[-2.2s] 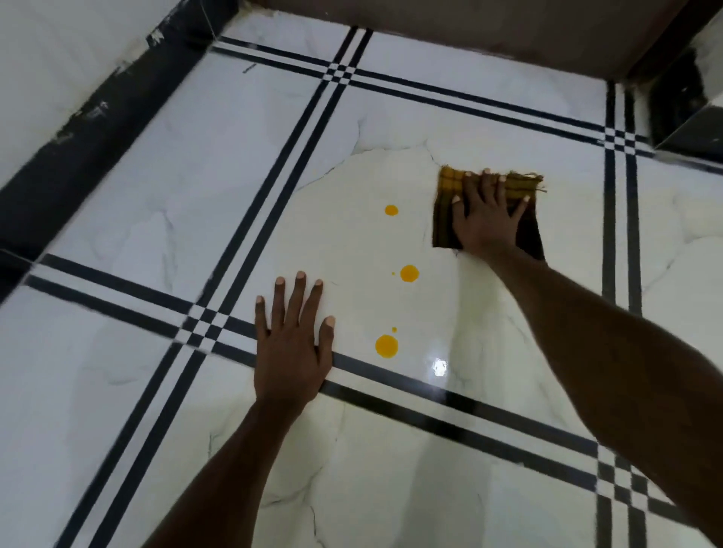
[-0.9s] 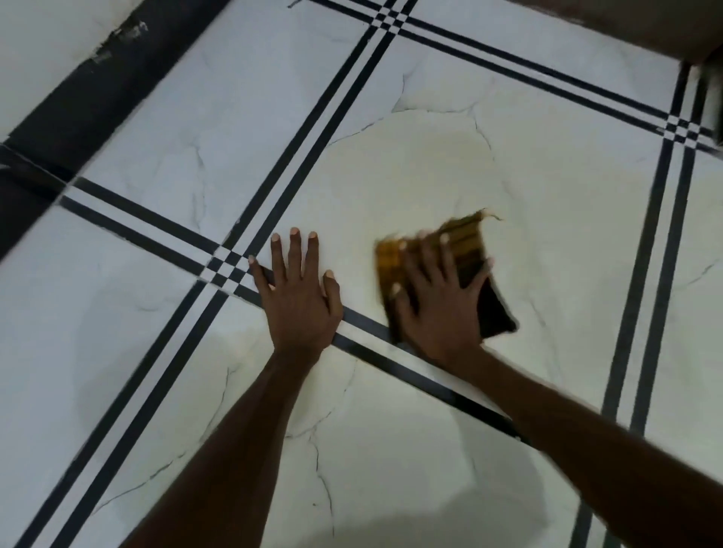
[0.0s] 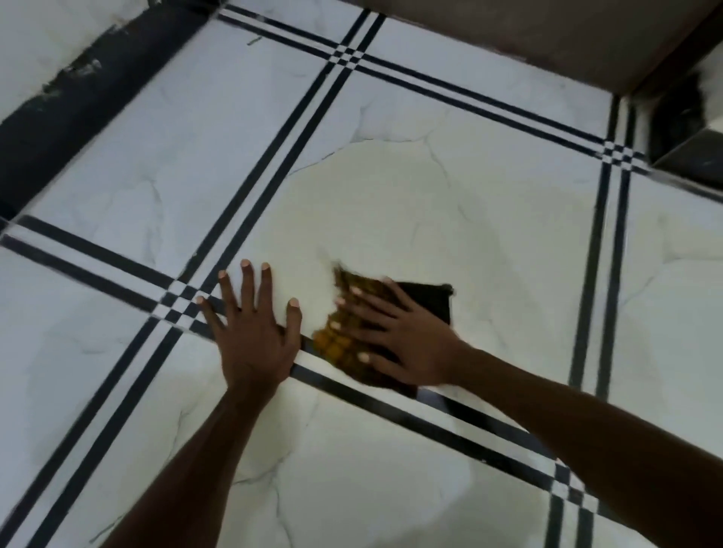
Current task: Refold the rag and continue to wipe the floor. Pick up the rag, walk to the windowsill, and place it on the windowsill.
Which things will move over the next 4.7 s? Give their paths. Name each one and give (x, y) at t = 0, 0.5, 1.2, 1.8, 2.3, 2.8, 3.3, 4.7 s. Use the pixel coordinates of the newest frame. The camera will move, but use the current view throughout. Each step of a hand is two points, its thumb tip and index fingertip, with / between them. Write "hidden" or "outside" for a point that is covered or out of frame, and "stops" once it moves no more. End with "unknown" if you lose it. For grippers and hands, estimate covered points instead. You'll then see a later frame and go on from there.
yellow and black plaid rag: (382, 330) (410, 311) (445, 347) (482, 314) (395, 289) (425, 296) hidden hidden
left hand: (290, 302)/(261, 268) (297, 306)/(267, 267) (312, 309)/(295, 267) (308, 305)/(294, 266) (347, 302)/(320, 279) (400, 259)/(388, 259) unknown
right hand: (365, 346)/(340, 316) (386, 319)/(375, 283) (422, 364)/(403, 327) (455, 327)/(440, 290) (396, 268)/(379, 249) (455, 265)/(450, 263) outside unknown

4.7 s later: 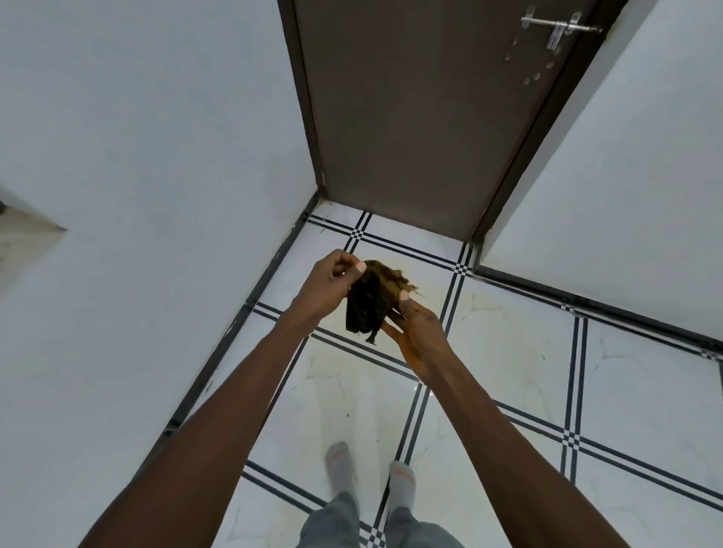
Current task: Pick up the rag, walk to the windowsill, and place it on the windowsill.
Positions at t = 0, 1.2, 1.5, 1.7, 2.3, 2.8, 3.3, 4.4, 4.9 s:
left hand: (364, 267)/(361, 268) (347, 272)/(359, 300) (346, 270)/(358, 278) (350, 281)/(343, 270) (360, 306)/(352, 280) (344, 303)/(344, 276) (364, 274)/(358, 253) (356, 275)/(331, 251) (356, 287)/(346, 269)
right hand: (399, 294)/(384, 293) (397, 252)/(383, 255) (394, 264)/(380, 259) (395, 263)/(384, 258) (395, 298)/(401, 250) (413, 274)/(408, 271) (417, 267)/(408, 269) (418, 262)/(410, 259) (413, 265)/(411, 248)

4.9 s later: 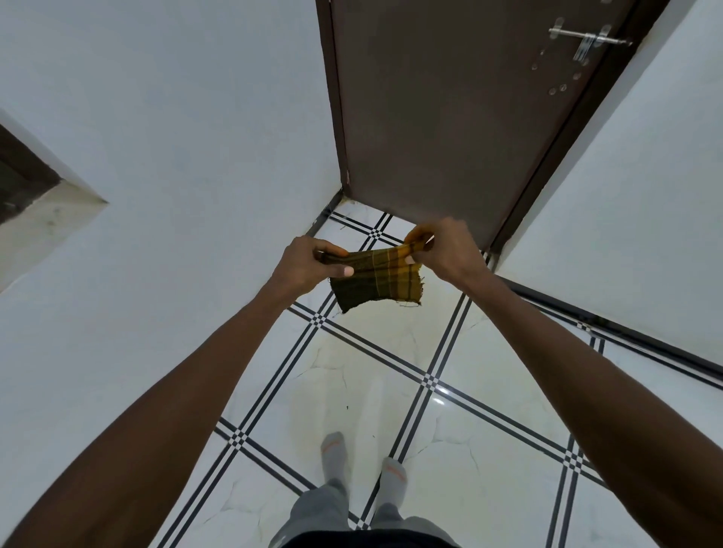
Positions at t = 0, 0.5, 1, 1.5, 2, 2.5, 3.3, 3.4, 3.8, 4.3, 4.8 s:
yellow and black plaid rag: (376, 277) (372, 258) (364, 295) (372, 281) (365, 276) (258, 348) hidden hidden hidden hidden hidden
left hand: (350, 272)/(344, 255) (335, 239)/(333, 238) (341, 250)/(334, 262) (353, 284)/(349, 261) (329, 267)/(326, 261) (209, 345)/(220, 345) unknown
right hand: (407, 257)/(408, 241) (406, 236)/(407, 241) (391, 261)/(405, 254) (403, 272)/(403, 258) (389, 251)/(382, 260) (274, 330)/(269, 323) unknown

